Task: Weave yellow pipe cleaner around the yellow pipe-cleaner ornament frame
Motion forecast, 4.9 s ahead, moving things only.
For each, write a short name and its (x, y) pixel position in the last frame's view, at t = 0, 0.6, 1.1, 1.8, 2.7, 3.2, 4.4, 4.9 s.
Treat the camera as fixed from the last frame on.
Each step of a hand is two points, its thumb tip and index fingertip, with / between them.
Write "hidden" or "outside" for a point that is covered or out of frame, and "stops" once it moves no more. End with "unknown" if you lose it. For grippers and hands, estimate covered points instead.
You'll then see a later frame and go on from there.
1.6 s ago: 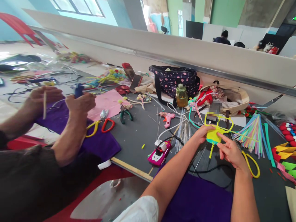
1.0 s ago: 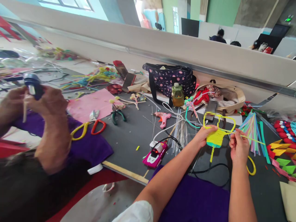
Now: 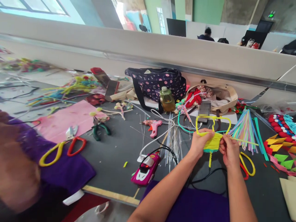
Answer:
yellow pipe-cleaner ornament frame: (213, 139) (216, 139) (213, 140) (211, 139) (221, 134) (217, 135) (214, 138) (215, 140)
pale yellow pipe cleaner: (237, 139) (242, 142) (239, 141) (237, 141) (246, 145) (244, 144) (238, 134) (244, 136)
left hand: (215, 134)/(213, 134) (212, 130)/(213, 133) (213, 132)/(213, 132) (213, 133)/(211, 132) (221, 147)/(224, 142) (218, 136)/(220, 136) (212, 133)/(210, 139) (213, 136)/(213, 141)
right hand: (223, 135)/(224, 140) (229, 135)/(229, 140) (226, 135)/(226, 137) (224, 135)/(224, 137) (233, 134)/(233, 138) (229, 134)/(228, 136) (230, 136)/(230, 139) (226, 136)/(223, 136)

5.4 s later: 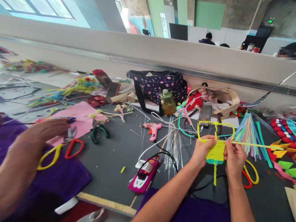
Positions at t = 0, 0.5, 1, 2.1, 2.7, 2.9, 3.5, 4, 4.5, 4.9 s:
yellow pipe-cleaner ornament frame: (216, 147) (216, 147) (215, 146) (215, 145) (216, 145) (217, 145) (232, 148) (259, 156) (256, 157) (245, 157)
pale yellow pipe cleaner: (250, 145) (251, 149) (248, 148) (245, 146) (244, 147) (244, 146) (265, 150) outside (289, 160) (279, 159)
left hand: (218, 141)/(217, 140) (217, 141)/(217, 139) (217, 140)/(216, 138) (216, 139)/(215, 136) (216, 138)/(216, 136) (217, 138)/(217, 136) (234, 141)/(231, 140) (264, 150)/(257, 148) (258, 149)/(255, 148) (246, 150)/(245, 149)
right hand: (228, 141)/(227, 144) (230, 142)/(231, 144) (230, 140)/(231, 143) (230, 140)/(230, 142) (230, 140)/(231, 143) (231, 139)/(231, 142) (248, 141)/(247, 143) (277, 150)/(273, 151) (276, 153)/(271, 153) (264, 153)/(262, 155)

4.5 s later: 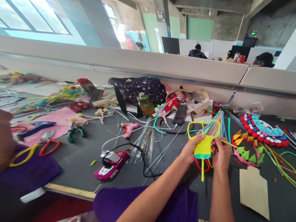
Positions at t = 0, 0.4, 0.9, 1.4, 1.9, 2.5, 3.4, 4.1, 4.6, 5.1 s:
yellow pipe-cleaner ornament frame: (203, 144) (193, 145) (173, 137) (168, 136) (171, 137) (173, 135) (168, 143) (163, 148) (166, 148) (162, 146)
pale yellow pipe cleaner: (228, 143) (218, 143) (197, 137) (191, 137) (192, 137) (196, 141) (191, 134) (188, 139) (175, 137) (175, 133)
left hand: (205, 137)/(206, 137) (194, 138)/(196, 138) (167, 131)/(170, 132) (161, 127)/(166, 131) (162, 130)/(170, 130) (161, 129)/(162, 128) (169, 135)/(169, 138) (166, 136)/(167, 140) (164, 135)/(166, 139) (164, 135)/(166, 138)
right hand: (217, 138)/(218, 140) (207, 139)/(209, 142) (186, 132)/(190, 135) (181, 133)/(185, 136) (184, 133)/(187, 135) (186, 133)/(189, 136) (180, 134)/(185, 135) (174, 140)/(176, 142) (180, 138)/(182, 139) unknown

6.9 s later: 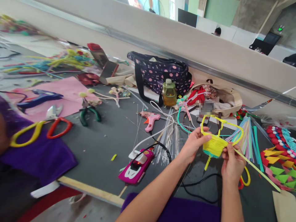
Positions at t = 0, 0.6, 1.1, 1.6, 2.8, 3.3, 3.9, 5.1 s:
yellow pipe-cleaner ornament frame: (216, 144) (210, 143) (212, 144) (215, 143) (211, 146) (213, 147) (214, 148) (216, 152)
pale yellow pipe cleaner: (252, 165) (244, 151) (247, 158) (247, 166) (227, 159) (223, 145) (215, 135) (218, 134)
left hand: (212, 136)/(208, 129) (214, 140)/(214, 139) (215, 143)/(214, 141) (216, 146)/(216, 143) (216, 142)/(214, 139) (218, 145)/(215, 141) (219, 147)/(216, 144) (211, 139)/(224, 141)

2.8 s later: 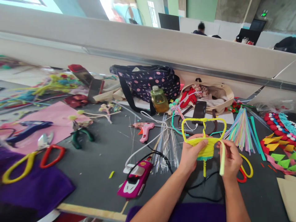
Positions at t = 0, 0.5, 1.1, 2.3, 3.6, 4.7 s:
yellow pipe-cleaner ornament frame: (205, 145) (206, 147) (207, 147) (211, 150) (212, 146) (213, 143)
pale yellow pipe cleaner: (223, 155) (217, 142) (208, 133) (211, 131) (214, 129) (211, 131)
left hand: (208, 141)/(207, 138) (210, 143)/(208, 140) (211, 145)/(209, 142) (201, 139)/(217, 138) (204, 138)/(207, 131) (208, 142)/(212, 139)
right hand: (222, 145)/(221, 143) (222, 145)/(224, 145) (221, 144)/(223, 143) (225, 142)/(226, 142) (226, 141)/(229, 142) (222, 141)/(223, 142)

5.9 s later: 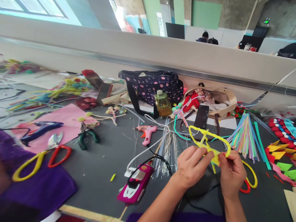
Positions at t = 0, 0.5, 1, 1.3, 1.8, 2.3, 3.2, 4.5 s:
yellow pipe-cleaner ornament frame: (212, 152) (216, 152) (212, 155) (207, 157) (205, 153) (208, 157) (205, 153) (210, 154)
pale yellow pipe cleaner: (204, 139) (210, 137) (205, 135) (201, 138) (202, 141) (207, 145) (202, 142) (196, 143)
left hand: (207, 157)/(215, 155) (205, 154)/(210, 151) (208, 148)/(208, 143) (205, 146)/(203, 150) (201, 145)/(200, 151) (205, 148)/(203, 155) (202, 144)/(201, 149) (206, 149)/(198, 133)
right hand: (220, 156)/(222, 160) (228, 153)/(230, 159) (224, 153)/(225, 154) (219, 154)/(220, 154) (229, 151)/(221, 149) (218, 152)/(218, 155) (222, 153)/(219, 151) (214, 152)/(216, 155)

